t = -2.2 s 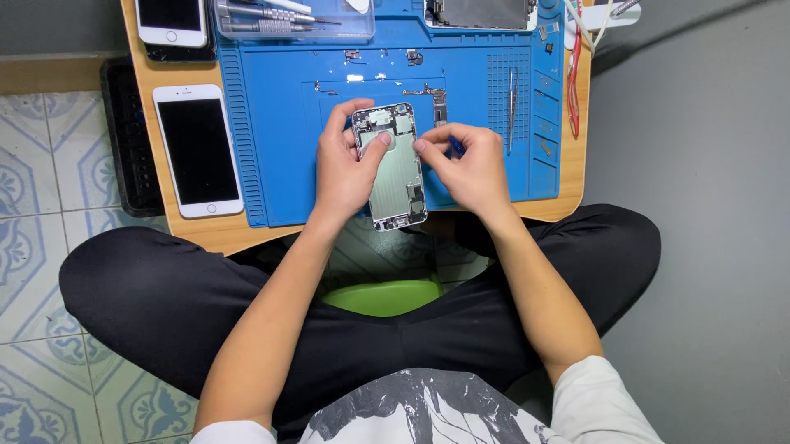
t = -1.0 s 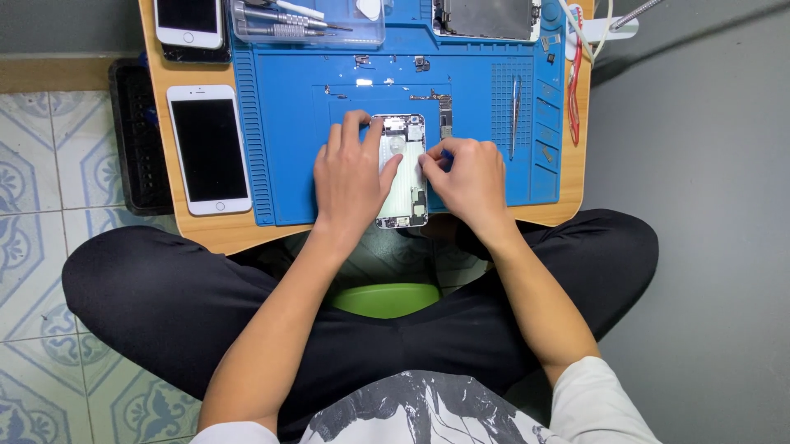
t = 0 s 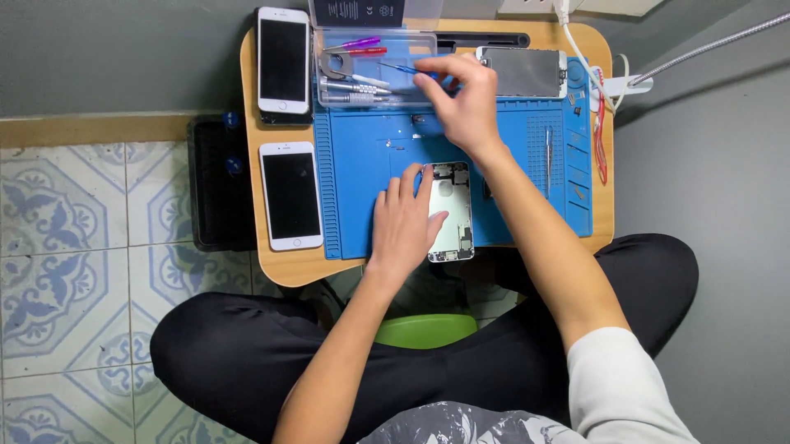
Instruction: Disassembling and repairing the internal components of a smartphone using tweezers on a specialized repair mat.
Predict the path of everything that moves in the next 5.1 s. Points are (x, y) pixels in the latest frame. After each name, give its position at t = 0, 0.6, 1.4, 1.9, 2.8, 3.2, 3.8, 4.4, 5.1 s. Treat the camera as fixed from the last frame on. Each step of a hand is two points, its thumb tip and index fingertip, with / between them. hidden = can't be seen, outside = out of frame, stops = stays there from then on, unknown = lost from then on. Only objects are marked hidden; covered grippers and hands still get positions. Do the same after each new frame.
small blue-handled screwdriver: (417, 72) (380, 71) (366, 69) stops
curved metal tweezers: (547, 162) (547, 162) (547, 162) (557, 152) (480, 139) stops
left hand: (446, 212)/(429, 168) (446, 211)/(429, 169) (448, 205)/(428, 166) (446, 203)/(426, 166) (442, 200)/(434, 169) (439, 200)/(434, 170) (442, 200)/(434, 168) (443, 199)/(431, 167) (468, 210)/(447, 166)
right hand: (417, 76)/(414, 68) (369, 71)/(368, 63) (544, 145)/(563, 150) (551, 148)/(558, 155) (471, 140)/(469, 135) stops

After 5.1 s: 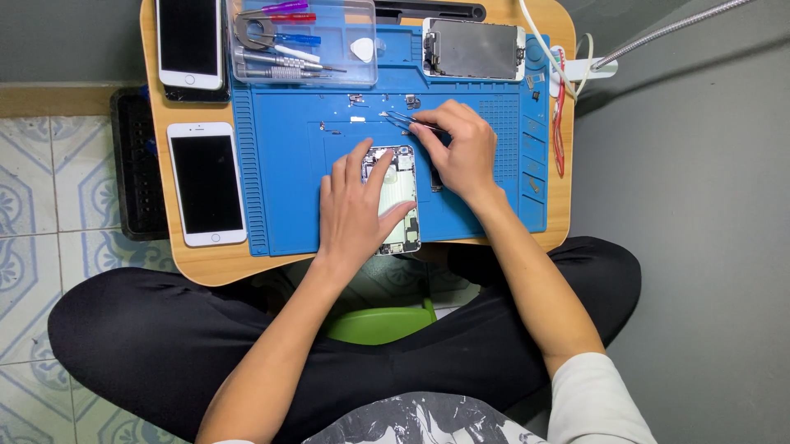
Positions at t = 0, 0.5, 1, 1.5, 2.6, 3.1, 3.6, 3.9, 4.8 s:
curved metal tweezers: (417, 123) (432, 138) (430, 156) (428, 157) (430, 157) (430, 157) (430, 158) (430, 158) (482, 127)
tiny silver metal bracket: (384, 113) (401, 132) (403, 152) (402, 152) (404, 152) (404, 152) (404, 153) (404, 153) hidden
right hand: (415, 122)/(412, 117) (431, 141)/(429, 137) (429, 157)/(428, 155) (426, 156)/(425, 153) (430, 157)/(429, 153) (429, 157)/(428, 154) (428, 158)/(428, 155) (427, 158)/(428, 155) (479, 152)/(473, 115)

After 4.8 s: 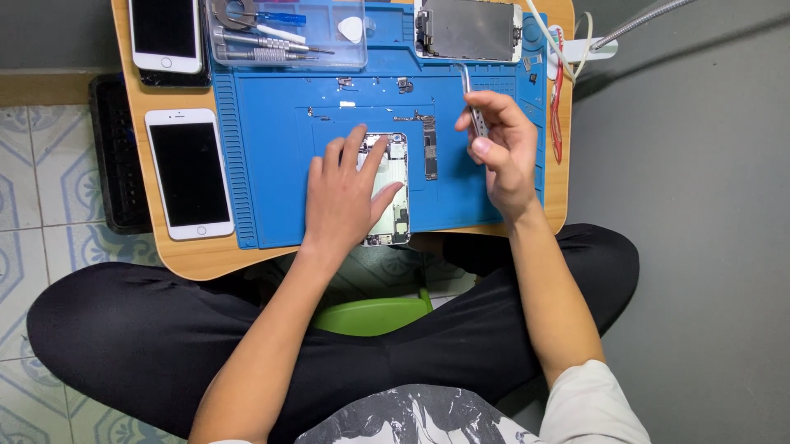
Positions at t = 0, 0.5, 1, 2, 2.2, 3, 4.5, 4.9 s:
curved metal tweezers: (475, 111) (496, 104) (497, 108) (411, 117) (407, 118) (407, 116) (442, 184) (462, 175)
left hand: (399, 180)/(382, 142) (399, 181)/(382, 143) (399, 180)/(383, 141) (393, 185)/(373, 143) (392, 184)/(372, 141) (392, 183)/(372, 141) (380, 160)/(385, 164) (386, 153)/(393, 155)
right hand: (472, 137)/(466, 99) (474, 105)/(472, 99) (482, 103)/(484, 103) (395, 111)/(392, 109) (393, 111)/(390, 108) (393, 110)/(388, 106) (414, 169)/(412, 170) (431, 162)/(433, 162)

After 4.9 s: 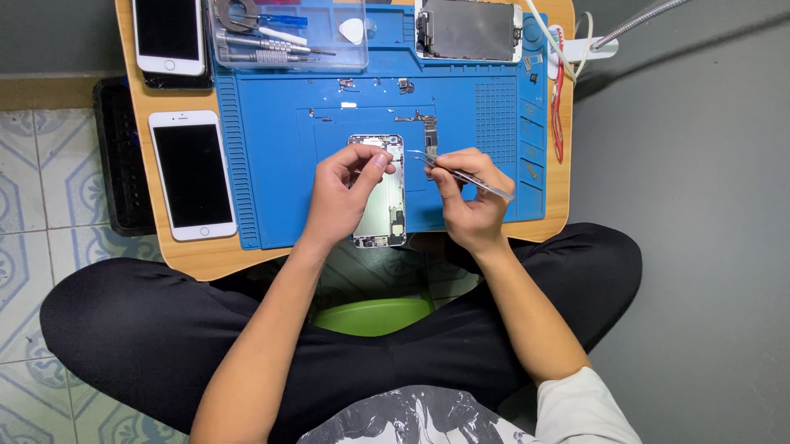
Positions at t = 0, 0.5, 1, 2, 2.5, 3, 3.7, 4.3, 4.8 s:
curved metal tweezers: (463, 176) (453, 203) (450, 203) (448, 199) (443, 169) (423, 151) stops
left hand: (387, 155)/(394, 156) (396, 162)/(406, 164) (397, 161)/(403, 161) (397, 165)/(398, 163) (391, 159)/(387, 157) (386, 165)/(379, 145) stops
right hand: (432, 163)/(434, 163) (419, 181)/(417, 184) (417, 181)/(414, 184) (413, 180)/(411, 185) (425, 158)/(423, 159) (406, 140)/(406, 142) (403, 138)/(404, 142) stops

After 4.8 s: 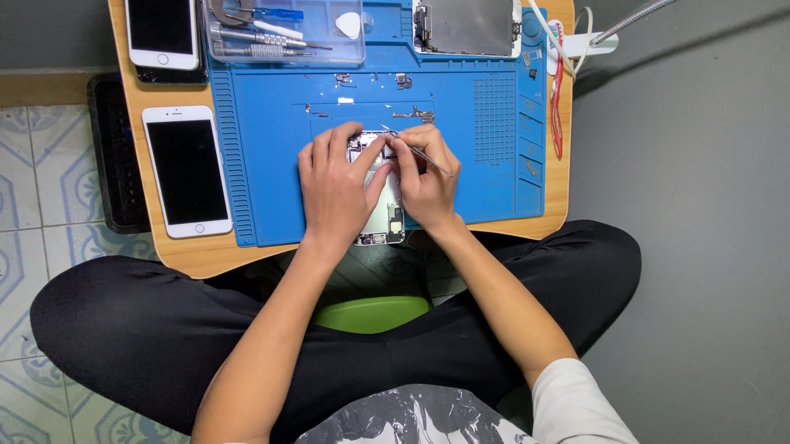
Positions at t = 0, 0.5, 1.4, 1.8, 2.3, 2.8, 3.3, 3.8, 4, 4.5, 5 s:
curved metal tweezers: (416, 149) (415, 152) (415, 150) (414, 149) (414, 149) (443, 151) (426, 152) stops
right hand: (396, 137)/(398, 141) (395, 136)/(396, 141) (394, 136)/(396, 141) (395, 135)/(397, 141) (397, 136)/(398, 142) (421, 140)/(419, 144) (405, 144)/(404, 146) stops

